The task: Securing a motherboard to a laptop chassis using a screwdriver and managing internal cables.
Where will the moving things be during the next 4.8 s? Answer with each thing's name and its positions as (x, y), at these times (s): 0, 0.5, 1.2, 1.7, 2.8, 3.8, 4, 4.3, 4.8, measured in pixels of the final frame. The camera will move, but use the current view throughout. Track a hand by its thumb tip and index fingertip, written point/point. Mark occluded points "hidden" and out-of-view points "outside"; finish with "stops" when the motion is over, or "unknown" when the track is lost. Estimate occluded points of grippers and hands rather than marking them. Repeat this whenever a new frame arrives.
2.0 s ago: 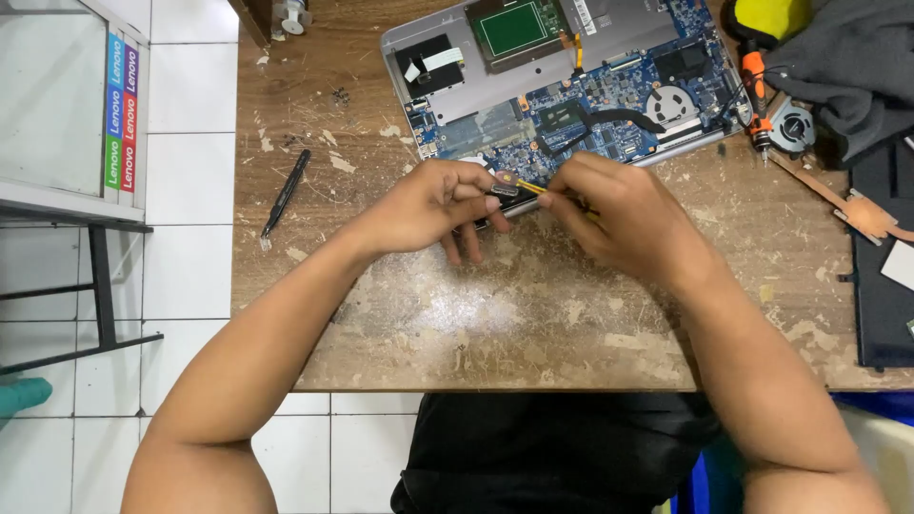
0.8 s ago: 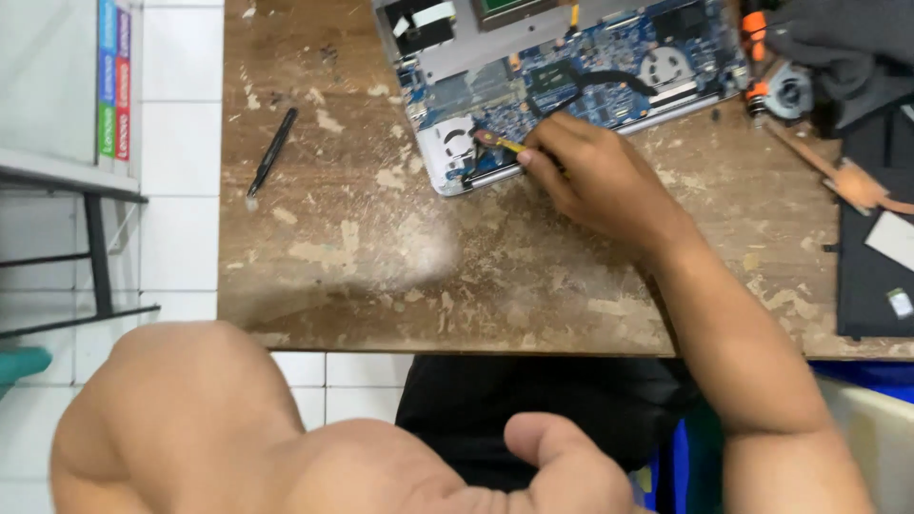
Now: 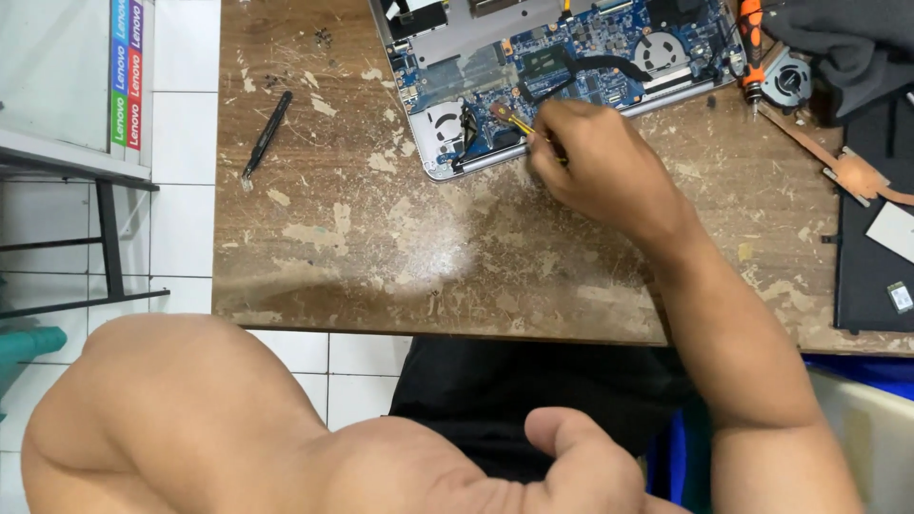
yellow toothbrush: (527, 130) (528, 136) (530, 148) (525, 131) (512, 154) (509, 157) (524, 169) (505, 154) (541, 176)
left hand: (587, 448)/(578, 437) (520, 398)/(506, 449) (472, 161)/(460, 150) (468, 145)/(482, 145) (465, 142)/(493, 77) stops
right hand: (541, 139)/(543, 157) (533, 151)/(540, 168) (529, 163)/(545, 165) (530, 150)/(530, 146) (520, 167)/(521, 169) (518, 170)/(524, 178) (519, 180)/(530, 185) (512, 166)/(515, 172) (540, 190)/(556, 194)

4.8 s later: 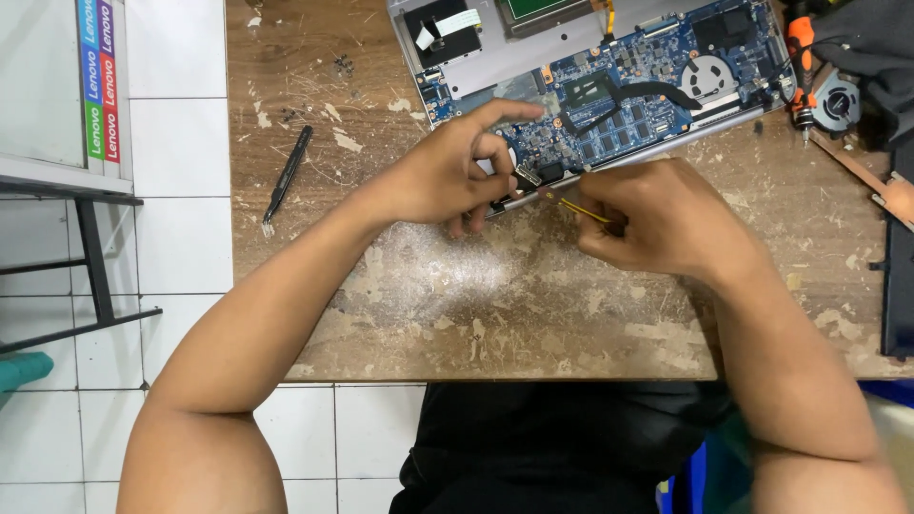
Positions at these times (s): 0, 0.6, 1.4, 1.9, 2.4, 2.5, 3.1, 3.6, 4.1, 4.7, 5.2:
yellow toothbrush: (586, 211) (574, 209) (561, 202) (564, 168) (577, 213) (574, 209) (566, 174) (555, 196) (574, 214) (550, 214) (567, 193)
left hand: (508, 182)/(537, 116) (512, 191)/(527, 180) (511, 187)/(524, 193) (516, 194)/(525, 196) (513, 188)/(522, 195) (512, 187)/(521, 194) (515, 189)/(524, 195) (516, 189)/(522, 195) (517, 195)/(520, 194) (520, 208)/(525, 182) (522, 206)/(529, 178)
right hand: (585, 226)/(603, 230) (574, 224)/(587, 229) (572, 219)/(570, 216) (574, 180)/(575, 187) (573, 222)/(582, 226) (576, 222)/(582, 224) (575, 189)/(576, 190) (570, 209)/(567, 211) (577, 230)/(582, 227) (561, 229)/(566, 232) (575, 211)/(582, 216)

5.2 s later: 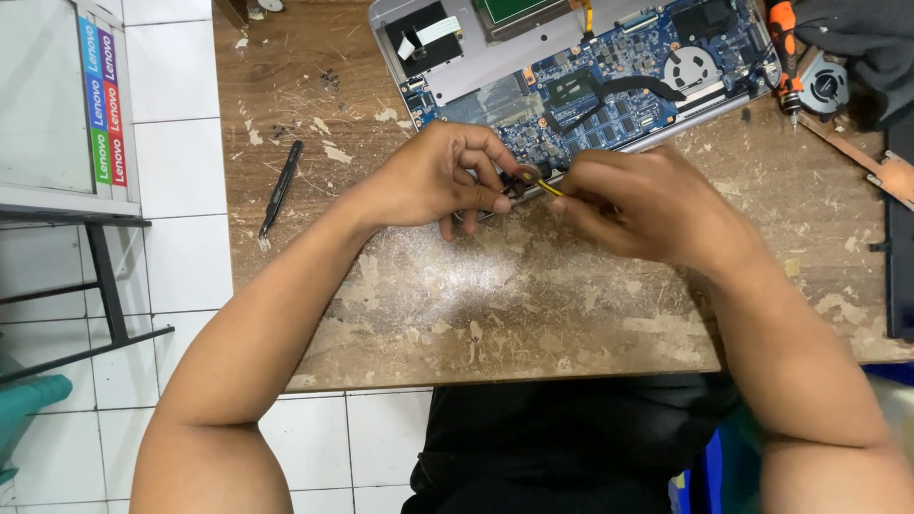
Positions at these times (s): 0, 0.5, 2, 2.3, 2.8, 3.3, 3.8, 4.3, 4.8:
left hand: (509, 207)/(516, 179) (508, 204)/(517, 181) (501, 197)/(509, 197) (501, 199)/(508, 199) (505, 189)/(501, 196) stops
right hand: (565, 209)/(572, 213) (569, 199)/(573, 203) (561, 203)/(567, 213) (558, 201)/(560, 208) (571, 215)/(596, 218) (572, 208)/(570, 209) (569, 190)/(573, 186) (563, 192)/(571, 186) (556, 200)/(563, 201)

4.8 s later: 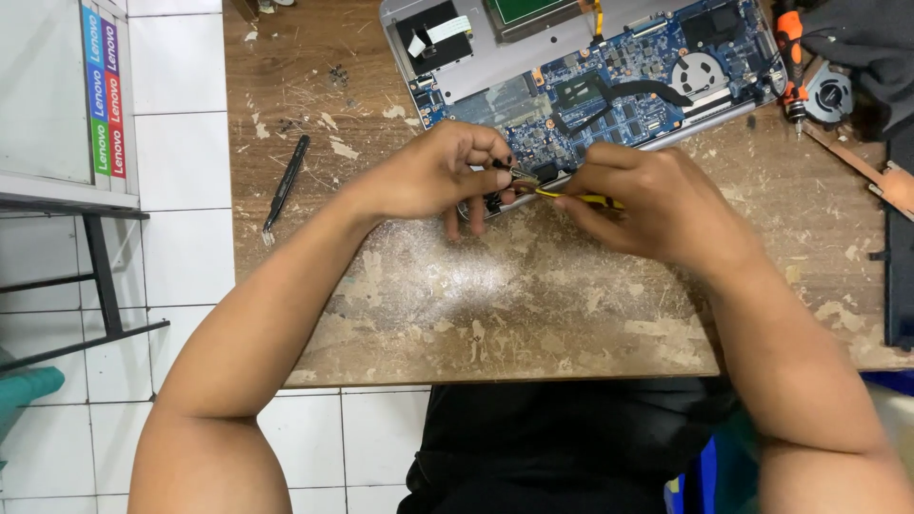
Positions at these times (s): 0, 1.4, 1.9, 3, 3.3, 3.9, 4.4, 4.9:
yellow toothbrush: (557, 196) (563, 190) (550, 189) (557, 183) (549, 181) (554, 159) (544, 176) (557, 183)
left hand: (510, 184)/(506, 195) (505, 183)/(522, 180) (497, 183)/(521, 178) (500, 183)/(521, 178) (498, 186)/(520, 181) (508, 186)/(522, 182) (508, 202)/(506, 200) (508, 203)/(502, 200)
right hand: (563, 202)/(570, 202) (572, 202)/(582, 212) (562, 200)/(564, 200) (574, 191)/(576, 193) (565, 190)/(565, 194) (564, 164)/(563, 170) (561, 176)/(556, 182) (572, 188)/(568, 195)

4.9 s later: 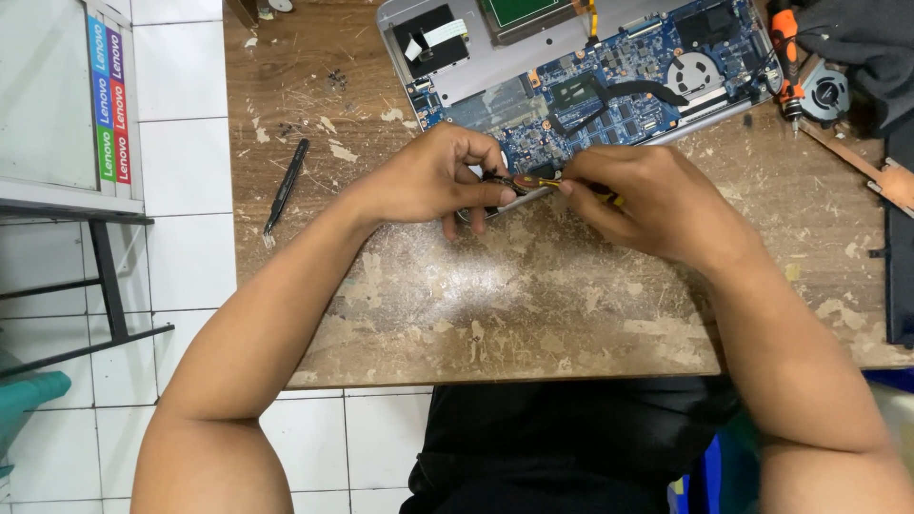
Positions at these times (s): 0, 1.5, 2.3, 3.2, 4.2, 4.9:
yellow toothbrush: (554, 183) (572, 178) (564, 202) (569, 188) (566, 206) (559, 215)
left hand: (506, 203)/(500, 200) (514, 223)/(498, 198) (523, 212)/(505, 173) (511, 177)/(514, 175) (520, 202)/(524, 194) (514, 208)/(530, 190)
right hand: (569, 188)/(565, 195) (528, 198)/(530, 187) (525, 211)/(524, 203) (544, 198)/(538, 186) (544, 195)/(536, 197) (542, 201)/(533, 210)

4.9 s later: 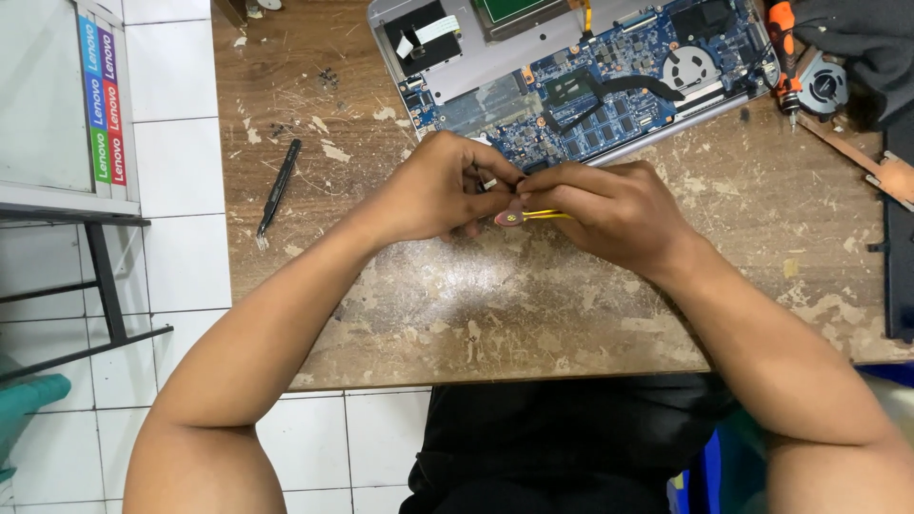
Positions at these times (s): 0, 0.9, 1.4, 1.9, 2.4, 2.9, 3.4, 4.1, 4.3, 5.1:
yellow toothbrush: (554, 214) (572, 201) (572, 202) (558, 206) (556, 206) (561, 207) (560, 205) (560, 215) (560, 209) (563, 207)
black laptop cable with connector: (513, 187) (519, 178) (498, 179) stops
left hand: (509, 207)/(524, 189) (520, 192)/(534, 177) (527, 193)/(533, 186) (522, 191)/(533, 185) (522, 201)/(534, 192) (516, 201)/(531, 193) (518, 197)/(533, 189) stops
right hand: (537, 200)/(528, 209) (543, 188)/(528, 183) (541, 188)/(530, 186) (552, 189)/(533, 189) (552, 187)/(538, 192) (549, 193)/(536, 190) (549, 191)/(532, 192) (536, 204)/(530, 193) (535, 198)/(532, 187) (538, 192)/(531, 188)

